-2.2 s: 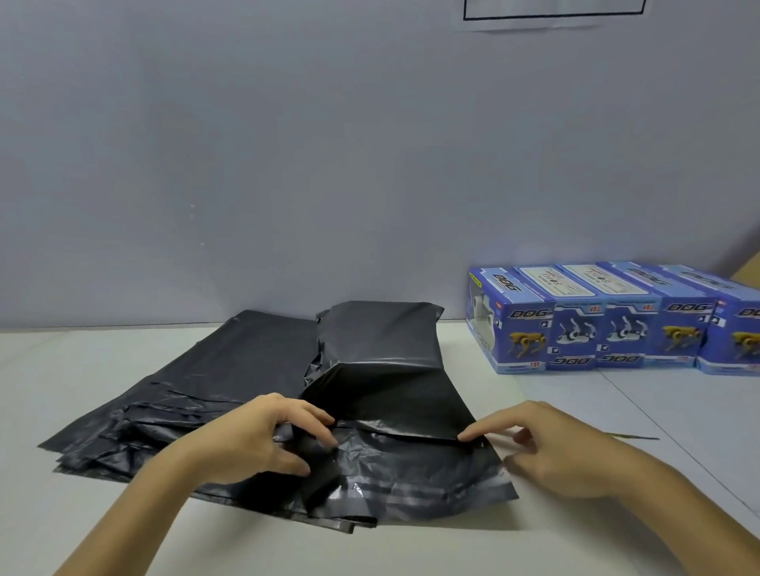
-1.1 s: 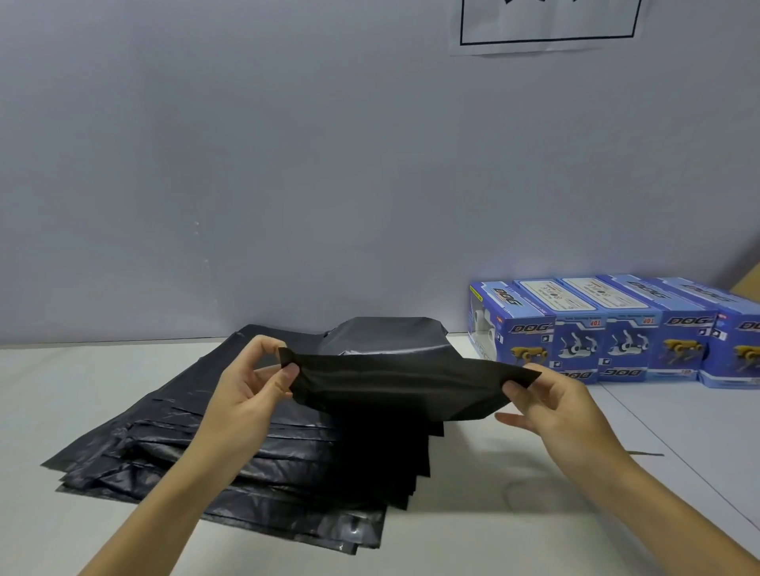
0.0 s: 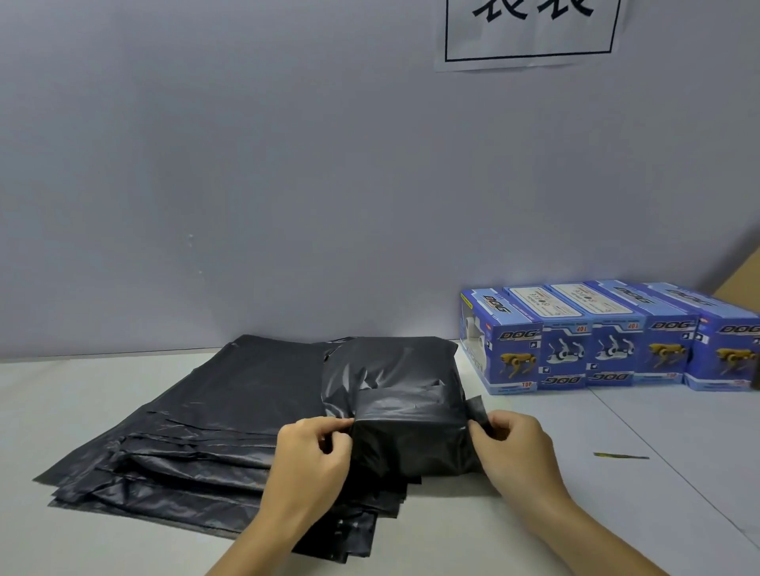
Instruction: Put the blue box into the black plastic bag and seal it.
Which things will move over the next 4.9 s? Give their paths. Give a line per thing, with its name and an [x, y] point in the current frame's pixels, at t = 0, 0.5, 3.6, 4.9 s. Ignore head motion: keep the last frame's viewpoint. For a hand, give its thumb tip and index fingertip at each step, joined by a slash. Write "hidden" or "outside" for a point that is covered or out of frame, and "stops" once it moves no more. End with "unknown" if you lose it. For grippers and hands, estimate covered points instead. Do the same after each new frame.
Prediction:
blue toy dog box: [500, 340] [500, 340] [500, 340] [472, 359]
left hand: [338, 429]/[368, 440] [348, 411]/[360, 434] unknown
right hand: [471, 422]/[476, 444] [469, 417]/[447, 405] unknown

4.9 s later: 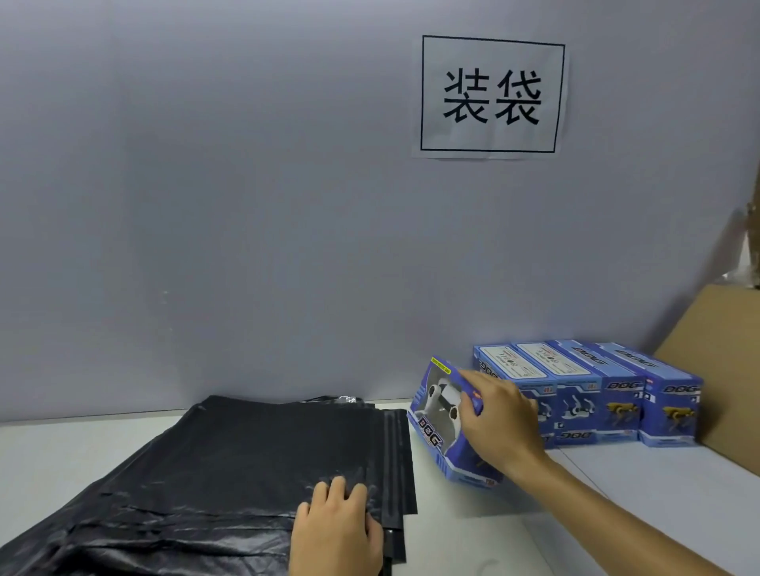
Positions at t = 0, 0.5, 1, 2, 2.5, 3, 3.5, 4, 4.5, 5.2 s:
blue toy dog box: [451, 423] [471, 449] [416, 491] [479, 435] [489, 430] [480, 461] [476, 496] [469, 516] [452, 476] [442, 467]
black plastic bag: [261, 457] [261, 457] [261, 457] [261, 457] [347, 475] [335, 465] [314, 462] [311, 459] [315, 464] [329, 450]
left hand: [378, 498]/[370, 489] [395, 495]/[387, 484] [352, 430]/[342, 418] [350, 486]/[333, 443] [371, 493]/[352, 526] [372, 520]/[377, 477] [340, 492]/[355, 494] [360, 480]/[360, 413] [367, 470]/[379, 445] [383, 482]/[382, 427]
right hand: [461, 392]/[460, 369] [519, 419]/[517, 400] [472, 437]/[463, 422] [537, 404]/[534, 404] [549, 404]/[546, 407] [529, 413]/[523, 425] [510, 426]/[502, 457] [500, 438]/[487, 468] [499, 426]/[505, 423] [493, 429]/[506, 422]

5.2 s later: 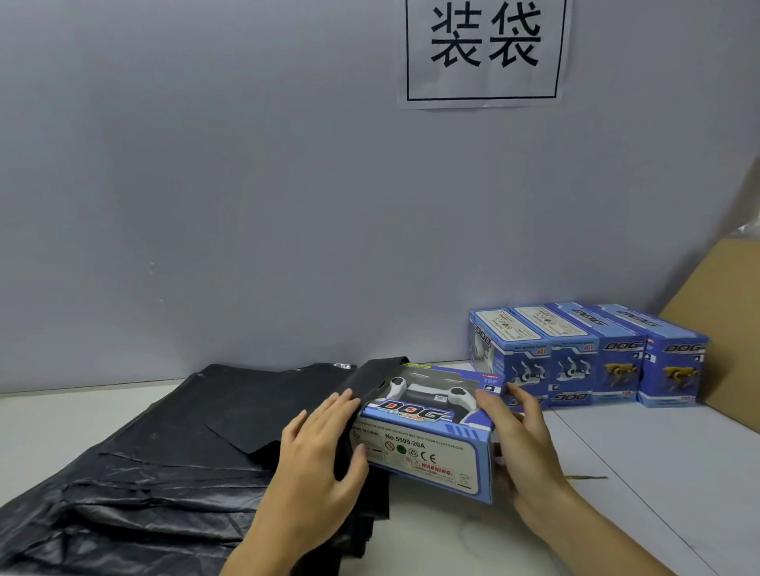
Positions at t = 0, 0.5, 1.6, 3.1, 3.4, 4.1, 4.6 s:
blue toy dog box: [427, 429] [432, 424] [433, 436] [452, 451] [428, 436] [449, 443] [398, 443]
black plastic bag: [297, 410] [307, 408] [315, 415] [370, 414] [361, 412] [398, 413] [382, 409]
left hand: [363, 442]/[363, 389] [360, 451]/[360, 382] [379, 511]/[384, 411] [371, 528]/[384, 426] [354, 514]/[363, 419] [430, 528]/[404, 398] [386, 448]/[365, 382]
right hand: [478, 390]/[493, 383] [486, 388]/[498, 386] [473, 390]/[483, 391] [459, 401]/[477, 396] [440, 419]/[450, 388] [430, 432]/[465, 394] [397, 467]/[416, 402]

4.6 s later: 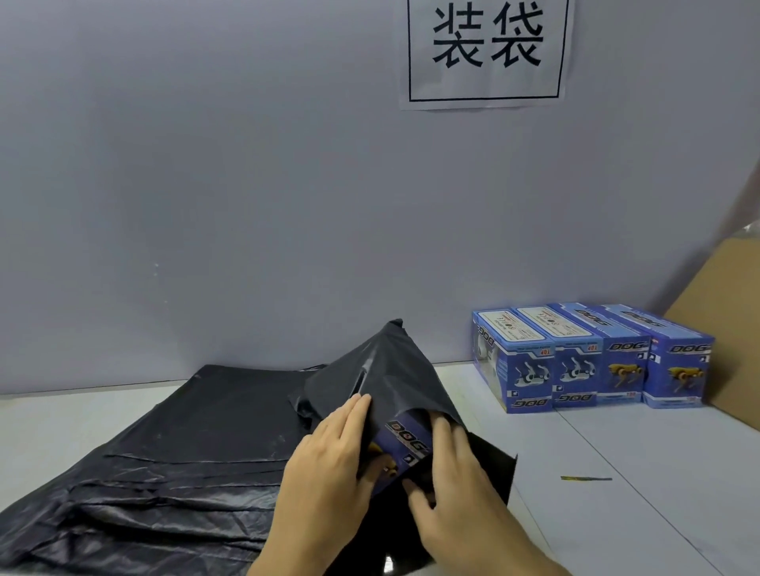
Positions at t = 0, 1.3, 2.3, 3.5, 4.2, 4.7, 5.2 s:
black plastic bag: [386, 410] [402, 419] [400, 425] [393, 418] [395, 419] [397, 426] [395, 426]
left hand: [389, 449]/[369, 383] [350, 455]/[372, 429] [314, 424]/[332, 420] [308, 463]/[336, 457] [329, 445]/[339, 446] [319, 428]/[339, 442] [306, 424]/[314, 433]
right hand: [401, 468]/[420, 403] [419, 463]/[428, 465] [510, 439]/[488, 434] [474, 431]/[471, 439] [478, 430]/[462, 431] [473, 434]/[470, 458] [473, 420]/[468, 423]

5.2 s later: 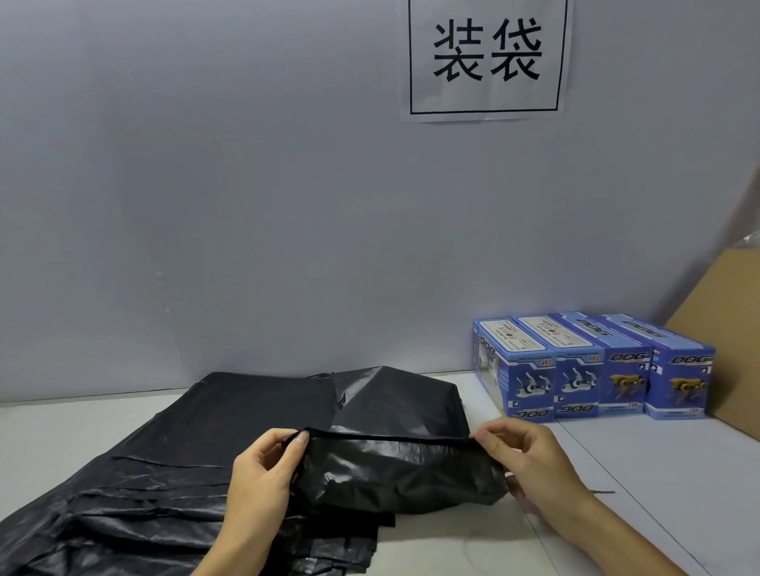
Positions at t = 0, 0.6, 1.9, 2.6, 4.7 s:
left hand: [307, 435]/[315, 444] [318, 460]/[326, 473] [361, 446]/[357, 430] [383, 442]/[375, 431] unknown
right hand: [474, 432]/[469, 434] [455, 451]/[452, 463] [447, 448]/[435, 425] [455, 409]/[446, 402] unknown

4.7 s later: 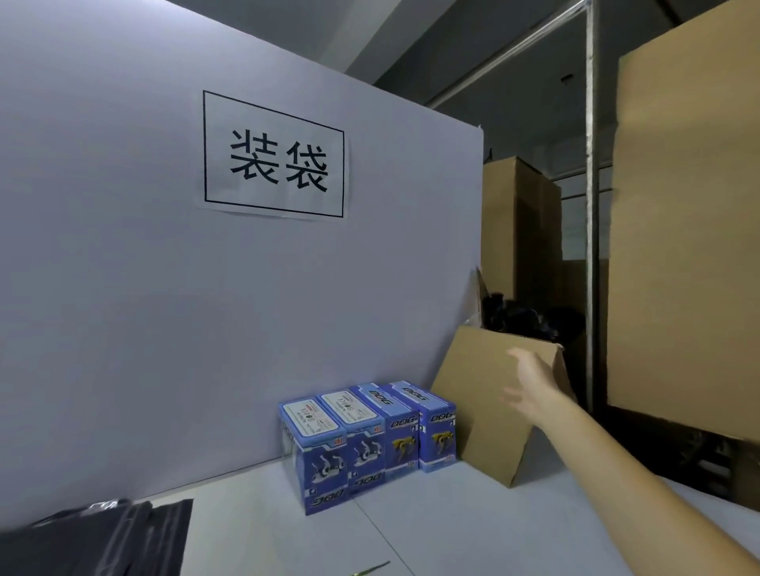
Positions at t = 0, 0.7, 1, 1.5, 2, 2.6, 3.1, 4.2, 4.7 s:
blue toy dog box: [312, 455] [312, 455] [305, 456] [277, 470] [237, 531] outside outside [276, 522] [262, 533]
black plastic bag: [71, 546] [71, 546] [71, 546] [71, 546] [71, 546] [71, 546] [71, 546] outside outside

